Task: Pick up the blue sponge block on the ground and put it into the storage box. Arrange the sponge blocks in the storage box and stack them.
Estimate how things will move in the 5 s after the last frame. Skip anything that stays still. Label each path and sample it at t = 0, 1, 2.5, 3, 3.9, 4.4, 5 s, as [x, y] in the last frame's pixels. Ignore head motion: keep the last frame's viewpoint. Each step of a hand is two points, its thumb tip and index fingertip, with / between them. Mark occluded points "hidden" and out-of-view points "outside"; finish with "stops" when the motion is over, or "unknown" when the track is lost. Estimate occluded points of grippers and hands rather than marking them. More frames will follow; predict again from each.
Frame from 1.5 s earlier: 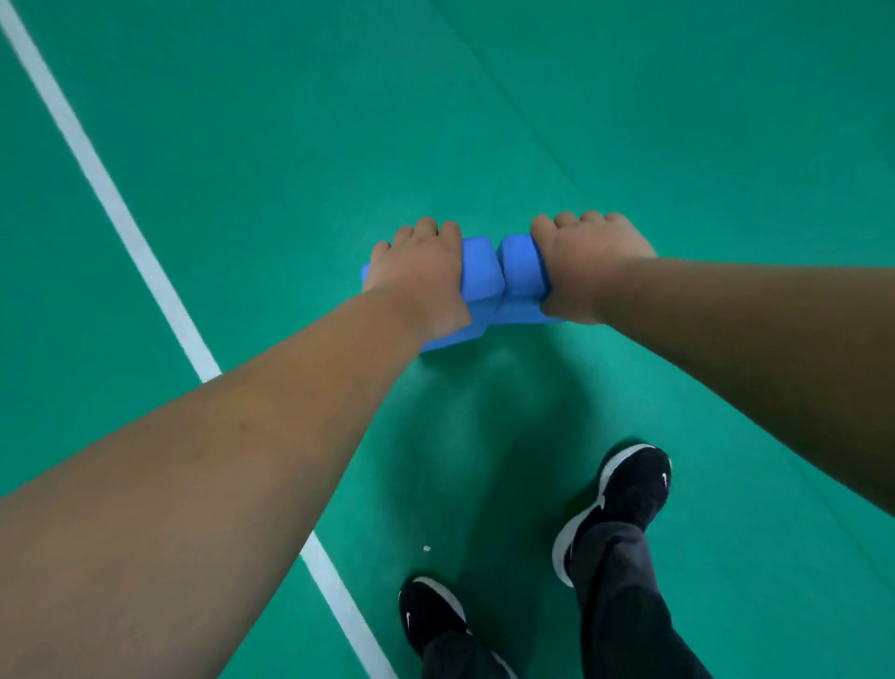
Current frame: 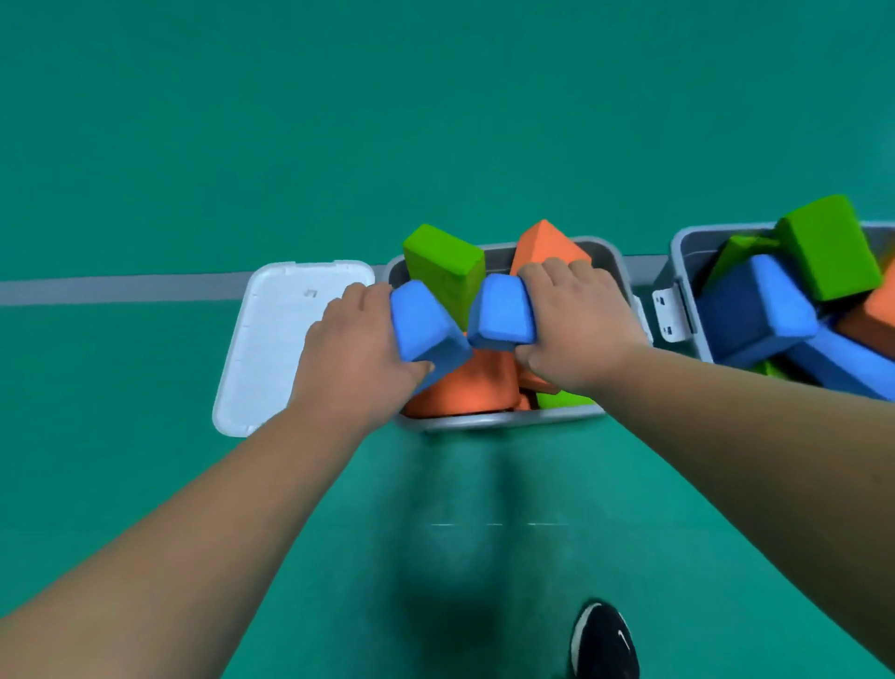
blue sponge block: [424, 333] [447, 344] [448, 359] [446, 351] [426, 335] [338, 275] [369, 281]
blue sponge block: [509, 312] [509, 272] [514, 280] [512, 287] stops
left hand: [426, 365]/[392, 309] [425, 354]/[424, 348] [456, 292]/[440, 270] [446, 305]/[415, 296] [404, 294]/[396, 292] [286, 267]/[290, 283] [351, 288]/[358, 302]
right hand: [521, 347]/[531, 289] [490, 319]/[502, 293] [495, 297]/[500, 277] [494, 301]/[504, 280] [483, 307]/[485, 295] [473, 310]/[476, 297] [464, 317]/[468, 303]

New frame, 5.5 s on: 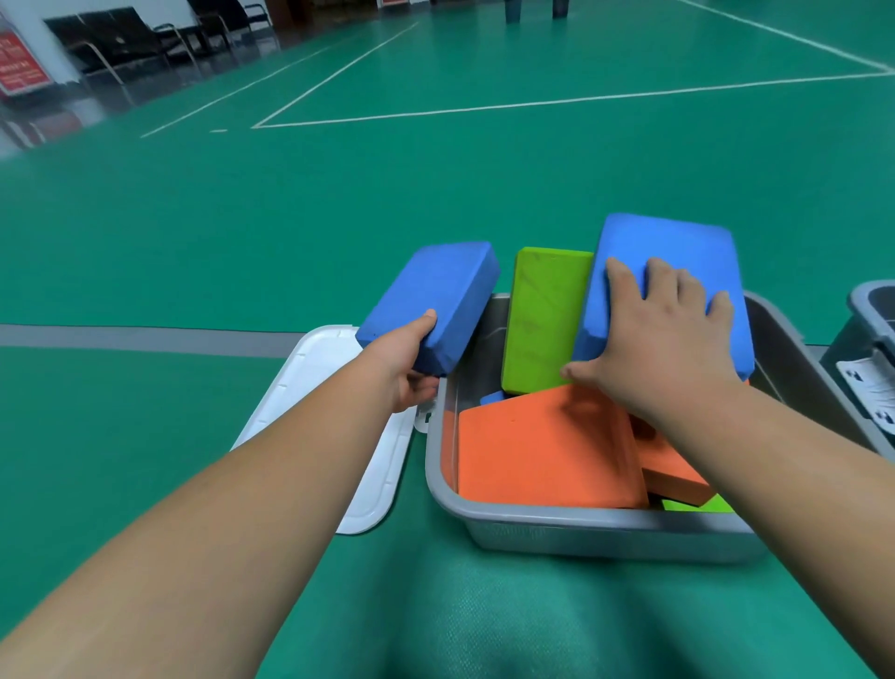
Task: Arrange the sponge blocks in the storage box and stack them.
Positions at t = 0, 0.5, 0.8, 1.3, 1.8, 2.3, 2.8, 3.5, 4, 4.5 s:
blue sponge block: [431, 302] [434, 299] [436, 298] [417, 315] [403, 334] [447, 351] [452, 355] [448, 353] [464, 342] [453, 347]
blue sponge block: [667, 291] [669, 288] [656, 263] [456, 216] [436, 265] [428, 267] [440, 268] [434, 268] [449, 264] [442, 304]
green sponge block: [545, 319] [545, 319] [545, 319] [545, 319] [545, 319] [545, 319] [537, 328] [550, 314] [499, 116] [440, 210]
left hand: [438, 314]/[422, 344] [441, 310]/[422, 323] [459, 327]/[438, 337] [449, 339]/[440, 350] [443, 347]/[439, 349] [413, 336]/[398, 309] [424, 279]/[405, 308] [422, 281]/[403, 305] [417, 276]/[413, 295] [431, 291]/[420, 289]
right hand: [561, 367]/[617, 264] [577, 354]/[621, 262] [571, 311]/[616, 222] [404, 288]/[424, 194] [376, 308]/[405, 272] [397, 291]/[418, 261] [534, 254]/[509, 236] [530, 302]/[577, 257] [519, 175]/[548, 73] [454, 280]/[448, 208]

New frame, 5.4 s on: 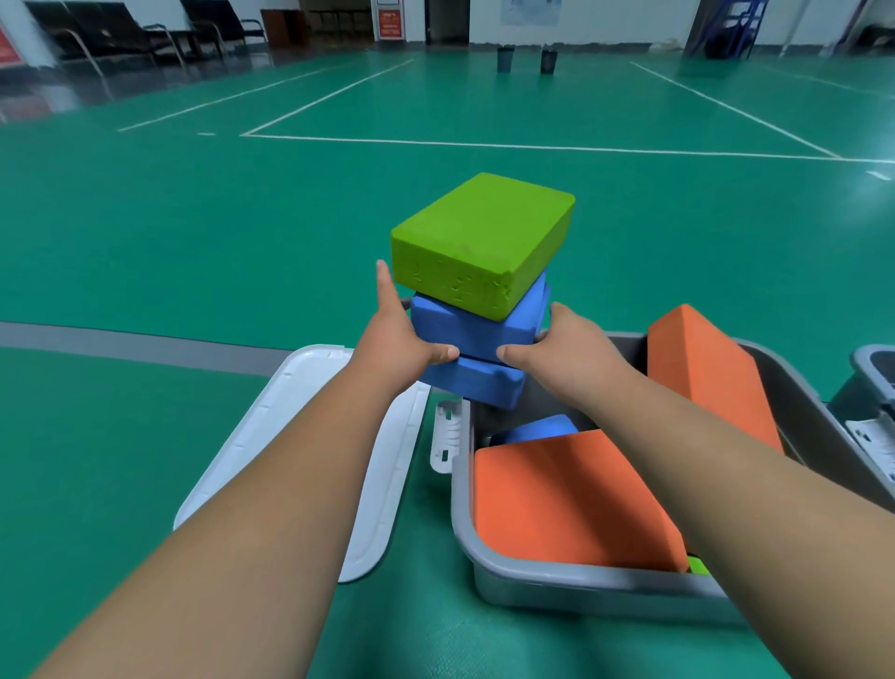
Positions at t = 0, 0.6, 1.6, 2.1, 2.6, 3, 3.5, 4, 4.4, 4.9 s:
blue sponge block: [475, 379] [473, 379] [497, 375] stops
green sponge block: [484, 241] [500, 246] [527, 259] stops
orange sponge block: [573, 504] [573, 504] [573, 504] [574, 502] [574, 499] [573, 500] [577, 502] [573, 491] [638, 429] [711, 345]
orange sponge block: [710, 375] [710, 375] [710, 375] [729, 399] [727, 401] [730, 401] [745, 385] [713, 420] [732, 414] [732, 414]
left hand: [455, 353]/[385, 265] [459, 346]/[427, 284] [434, 428]/[414, 421] [661, 445]/[604, 462] [688, 493]/[647, 440] [664, 500]/[639, 445] [679, 483]/[633, 440] [660, 455]/[636, 424] [730, 314]/[667, 344] [714, 276]/[662, 258]
right hand: [501, 351]/[533, 331] [504, 366]/[531, 357] [584, 414]/[596, 403] [732, 388]/[727, 383] [772, 439]/[775, 442] [765, 452]/[745, 397] [705, 453]/[692, 418] [743, 450]/[727, 453] [766, 447]/[733, 390] [776, 404]/[762, 386]

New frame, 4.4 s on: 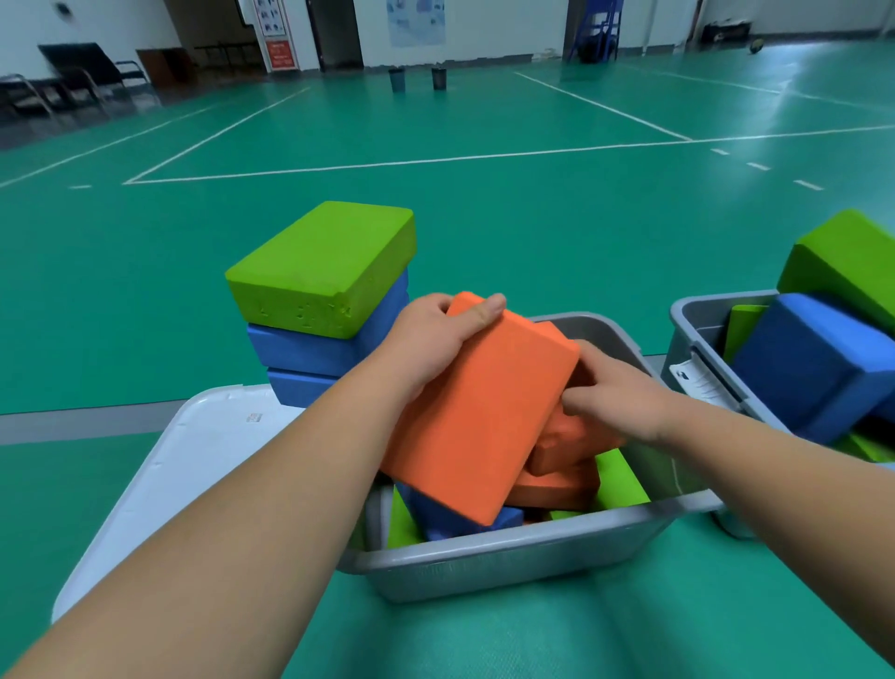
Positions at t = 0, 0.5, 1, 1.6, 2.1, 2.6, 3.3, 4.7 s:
blue sponge block: [310, 388] [310, 388] [310, 388] [310, 388] [324, 392] [329, 390] [337, 380] [348, 374]
green sponge block: [323, 266] [323, 266] [323, 266] [323, 266] [323, 266] [311, 299] [320, 289] [329, 293]
orange sponge block: [480, 409] [516, 324] [442, 193] [318, 207] [318, 215] [321, 216] [320, 217] [309, 241]
blue sponge block: [454, 518] [454, 518] [454, 518] [454, 518] [454, 518] [454, 518] [454, 518] [463, 458]
left hand: [504, 296]/[478, 330] [487, 266]/[457, 256] [389, 183]/[356, 179] [243, 198]/[236, 191] [263, 361]/[276, 350] [288, 384]/[294, 363] [276, 370]/[283, 352] [446, 442]/[436, 445]
right hand: [564, 403]/[543, 359] [549, 365]/[547, 352] [490, 173]/[497, 232] [342, 300]/[372, 222] [367, 323]/[391, 250] [349, 409]/[383, 329] [331, 423]/[363, 338] [522, 464]/[525, 463]

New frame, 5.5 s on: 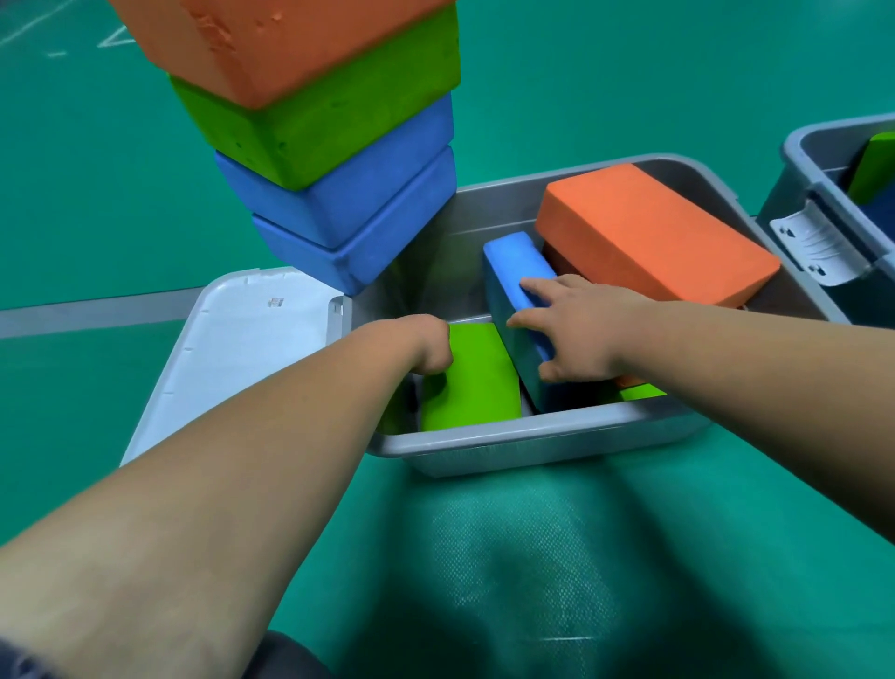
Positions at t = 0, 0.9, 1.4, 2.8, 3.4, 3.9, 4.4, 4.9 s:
green sponge block: [470, 375] [478, 383] [474, 384] [456, 356] [454, 333] [442, 315] stops
left hand: [435, 355]/[429, 359] [475, 351]/[445, 311] [472, 361]/[453, 324] [484, 327]/[429, 283] [426, 345]/[488, 306] [425, 326]/[456, 301] [429, 323]/[452, 308] [430, 333]/[447, 312]
right hand: [532, 376]/[506, 320] [542, 386]/[499, 316] [549, 385]/[516, 338] [561, 378]/[511, 326] [559, 372]/[510, 326] [554, 371]/[505, 326] [555, 372]/[509, 321] [518, 361]/[509, 326]

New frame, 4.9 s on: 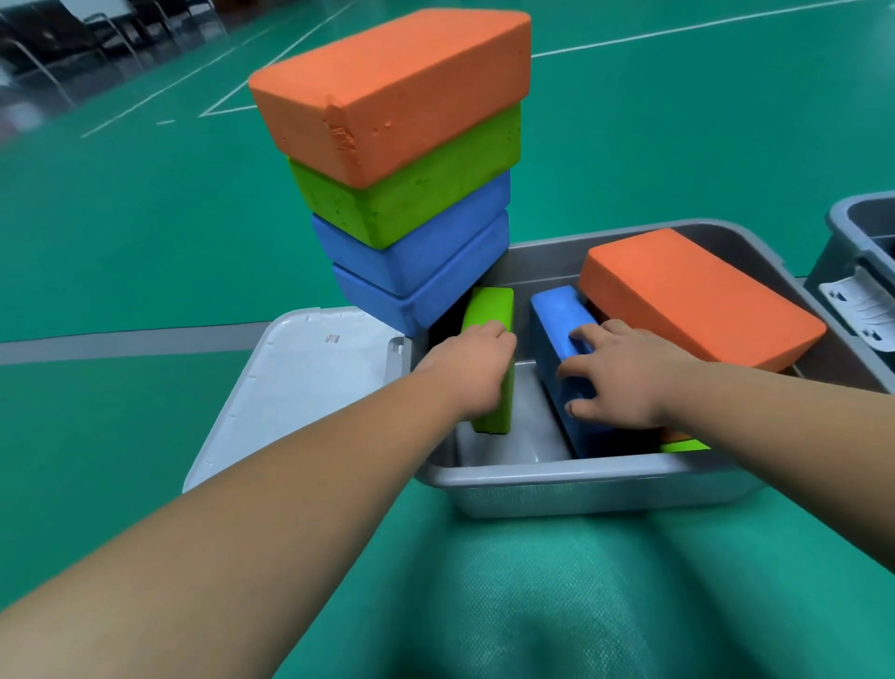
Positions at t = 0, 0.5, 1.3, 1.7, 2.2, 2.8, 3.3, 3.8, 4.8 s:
blue sponge block: [571, 364] [536, 406] [518, 372] [520, 380] [559, 370] [572, 368] [569, 369] [570, 370] [571, 378]
green sponge block: [491, 358] [452, 365] [435, 370] [437, 375] [483, 362] [499, 354] [472, 352] [461, 349] [457, 354]
left hand: [480, 376]/[496, 357] [420, 374]/[402, 372] [423, 392]/[399, 413] [412, 378]/[417, 370] [475, 379]/[486, 364] [486, 367]/[518, 345] [468, 368]/[489, 343] [463, 387]/[473, 339] [546, 469]/[524, 362]
right hand: [564, 406]/[555, 373] [472, 378]/[480, 322] [443, 358]/[465, 344] [493, 415]/[488, 358] [525, 405]/[555, 354] [543, 398]/[560, 338] [543, 397]/[561, 342] [551, 389]/[567, 354] [540, 274]/[578, 291]

